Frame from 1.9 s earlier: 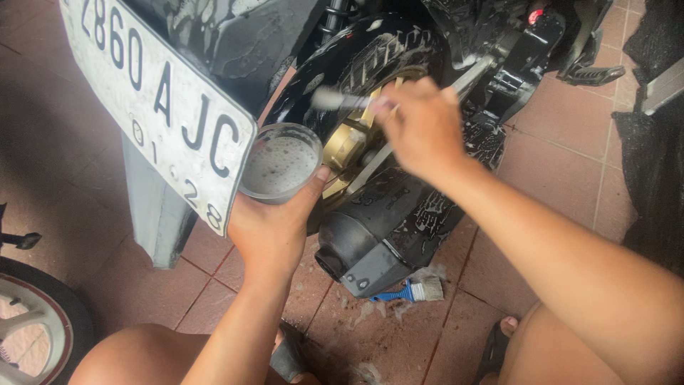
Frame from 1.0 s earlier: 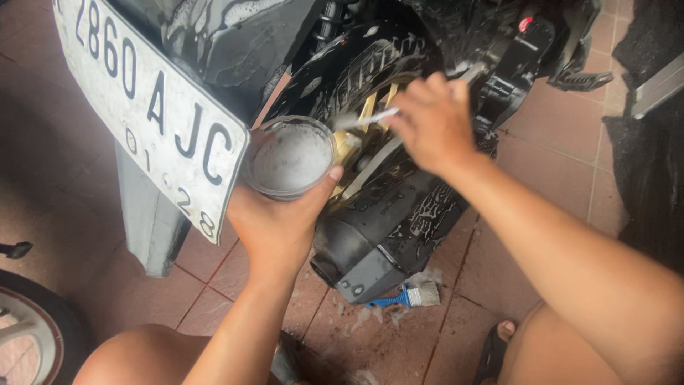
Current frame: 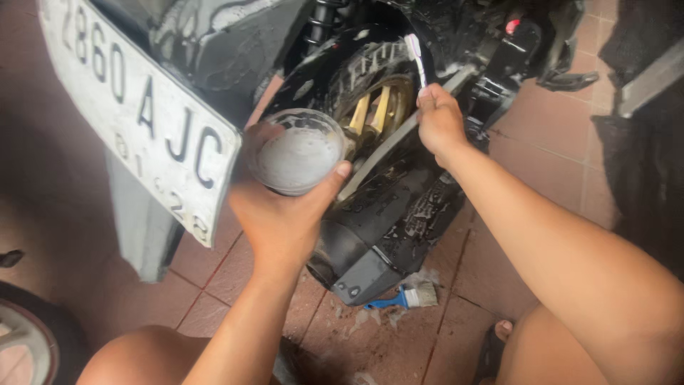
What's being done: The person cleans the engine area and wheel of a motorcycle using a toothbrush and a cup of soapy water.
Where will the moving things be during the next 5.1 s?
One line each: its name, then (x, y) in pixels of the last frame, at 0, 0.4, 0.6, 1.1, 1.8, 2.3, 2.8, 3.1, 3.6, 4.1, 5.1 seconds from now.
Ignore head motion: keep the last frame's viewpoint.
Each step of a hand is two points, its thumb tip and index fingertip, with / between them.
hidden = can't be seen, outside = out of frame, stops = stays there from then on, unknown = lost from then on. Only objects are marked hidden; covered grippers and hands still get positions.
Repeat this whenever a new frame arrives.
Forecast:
white and purple toothbrush: (422, 77) (390, 82) (380, 91) (362, 121) (402, 89) (411, 88) (427, 79) (425, 74) (388, 93) (416, 84) (382, 122)
clear plastic cup of soapy water: (297, 152) (301, 152) (303, 152) (298, 151) (301, 152) (301, 151) (308, 153) (310, 155) (314, 153) (312, 153) (307, 153)
left hand: (341, 167)/(280, 136) (347, 166)/(278, 131) (350, 166)/(281, 131) (346, 166)/(273, 128) (349, 168)/(276, 130) (347, 168)/(281, 128) (355, 172)/(285, 130) (357, 174)/(286, 131) (359, 171)/(292, 132) (359, 173)/(287, 130) (355, 174)/(284, 135)
right hand: (420, 86)/(414, 102) (395, 93)/(394, 107) (384, 102)/(385, 113) (383, 116)/(379, 119) (410, 89)/(407, 102) (408, 94)/(417, 91) (415, 90)/(419, 93) (426, 81)/(426, 86) (395, 104)/(397, 121) (419, 88)/(415, 112) (379, 146)/(381, 138)

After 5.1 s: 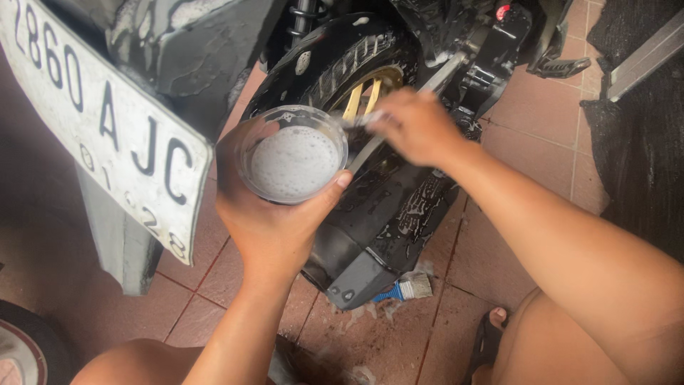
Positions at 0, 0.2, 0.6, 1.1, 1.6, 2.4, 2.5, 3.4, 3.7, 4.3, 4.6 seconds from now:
white and purple toothbrush: (372, 118) (372, 117) (389, 74) (363, 113) (389, 78) (421, 62) (410, 77) (380, 58) (365, 85) (359, 107) (380, 85)
clear plastic cup of soapy water: (293, 154) (292, 157) (289, 154) (299, 151) (297, 151) (300, 156) stops
left hand: (344, 175)/(267, 136) (346, 177)/(271, 134) (344, 176)/(272, 136) (352, 174)/(275, 136) (350, 172)/(271, 133) (350, 172)/(280, 141) (350, 175)/(275, 133) (356, 178)/(278, 127) (356, 179)/(285, 133) (352, 178)/(276, 134) (354, 177)/(279, 133)
right hand: (370, 142)/(372, 133) (377, 114)/(385, 102) (381, 85)/(389, 73) (354, 133)/(357, 119) (385, 96)/(392, 85) (419, 73)/(416, 94) (413, 80)/(413, 104) (391, 77)/(397, 39) (366, 112)/(383, 45) (378, 110)/(377, 122) (380, 100)/(384, 110)

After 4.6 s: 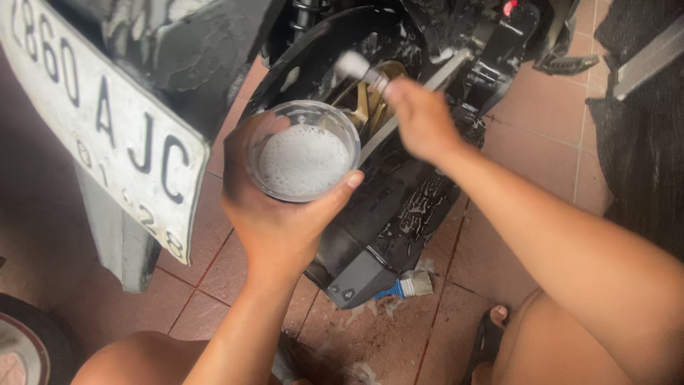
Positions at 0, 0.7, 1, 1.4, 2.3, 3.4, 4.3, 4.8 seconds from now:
white and purple toothbrush: (383, 83) (392, 83) (366, 96) (360, 122) (405, 69) (370, 112) (393, 86) (394, 88)
clear plastic cup of soapy water: (303, 152) (308, 150) (310, 148) (312, 148) (310, 136) (307, 140) (315, 141) (312, 142)
left hand: (356, 176)/(280, 131) (357, 170)/(281, 125) (361, 169)/(287, 126) (363, 166)/(288, 125) (360, 149)/(287, 119) (356, 158)/(285, 120) (364, 161)/(291, 119) (362, 159)/(289, 121)
right hand: (383, 99)/(386, 108) (410, 79)/(407, 94) (382, 97)/(384, 113) (369, 126)/(380, 107) (414, 79)/(407, 86) (381, 114)/(385, 122) (394, 86)/(401, 87) (396, 84)/(401, 85)

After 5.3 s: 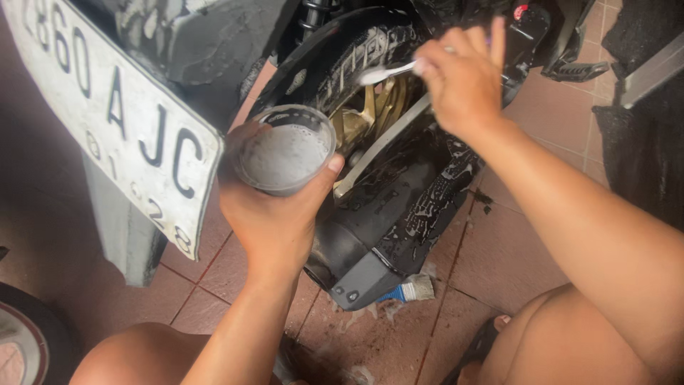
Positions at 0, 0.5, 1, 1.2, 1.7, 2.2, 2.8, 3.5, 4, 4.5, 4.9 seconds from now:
white and purple toothbrush: (411, 66) (384, 86) (391, 85) (398, 90) (417, 72) (416, 67) (375, 80) (403, 67) (382, 88) (391, 78) (381, 80)
clear plastic cup of soapy water: (284, 150) (277, 152) (262, 157) (266, 158) (266, 159) (267, 156) (265, 154) (270, 156) stops
left hand: (335, 161)/(259, 131) (326, 164)/(257, 133) (314, 162)/(237, 139) (313, 162)/(239, 140) (314, 161)/(238, 141) (316, 162)/(239, 137) (316, 160)/(237, 138) (319, 162)/(244, 142) (324, 165)/(247, 138) (325, 160)/(251, 133) (320, 161)/(245, 133)
right hand: (420, 62)/(419, 68) (390, 89)/(391, 87) (391, 89)/(393, 92) (399, 91)/(399, 99) (417, 74)/(417, 75) (417, 65)/(418, 67) (390, 88)/(388, 106) (409, 80)/(404, 101) (389, 98)/(388, 114) (394, 88)/(389, 104) (390, 93)/(382, 106)

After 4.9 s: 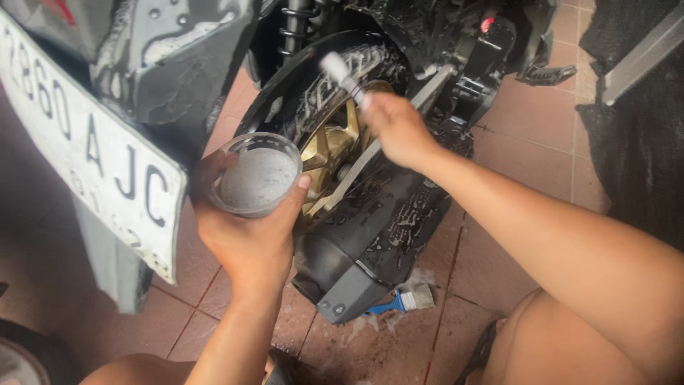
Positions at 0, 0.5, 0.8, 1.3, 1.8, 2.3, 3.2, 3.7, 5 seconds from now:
white and purple toothbrush: (359, 95) (356, 94) (372, 66) (354, 53) (355, 42) (342, 68) (332, 88) (335, 57) (338, 86)
clear plastic cup of soapy water: (254, 174) (251, 174) (252, 170) (253, 169) (255, 170) (255, 169) (257, 170) (252, 172) (268, 164)
left hand: (301, 179)/(226, 158) (298, 179)/(228, 155) (300, 173)/(227, 151) (303, 174)/(230, 156) (305, 174)/(228, 154) (305, 174)/(228, 152) (307, 176)/(233, 155) (302, 180)/(230, 158) (317, 171)/(233, 145)
right hand: (368, 107)/(363, 120) (367, 94)/(371, 112) (374, 63)/(394, 77) (346, 56)/(375, 49) (347, 43)/(379, 45) (333, 74)/(360, 56) (329, 100)/(357, 78) (318, 60)/(355, 61) (332, 91)/(368, 92)

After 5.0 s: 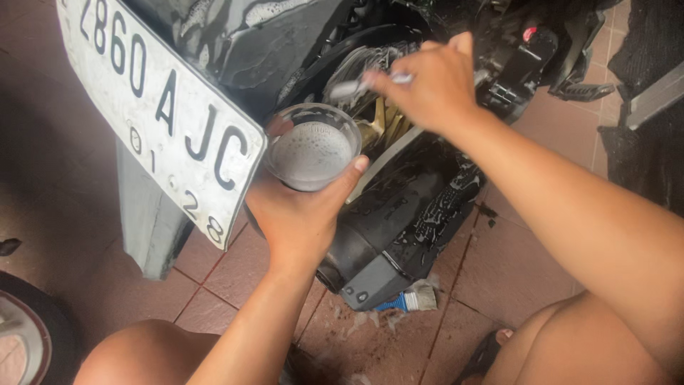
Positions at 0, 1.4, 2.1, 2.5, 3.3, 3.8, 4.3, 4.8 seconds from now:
white and purple toothbrush: (375, 82) (421, 50) (425, 67) (429, 58) (407, 79) (417, 51) (371, 61) (391, 53)
clear plastic cup of soapy water: (312, 147) (315, 141) (318, 141) (314, 140) (321, 140) (320, 143) (324, 139) (320, 143)
left hand: (359, 160)/(280, 124) (362, 152)/(290, 125) (364, 158)/(298, 126) (360, 152)/(294, 124) (366, 154)/(297, 120) (367, 159)/(300, 126) (372, 155)/(303, 120) (366, 161)/(293, 125)
right hand: (370, 87)/(402, 92) (411, 58)/(418, 67) (429, 63)/(430, 69) (419, 68)/(420, 70) (404, 87)/(410, 98) (410, 62)/(411, 69) (378, 63)/(386, 72) (387, 64)/(394, 68)

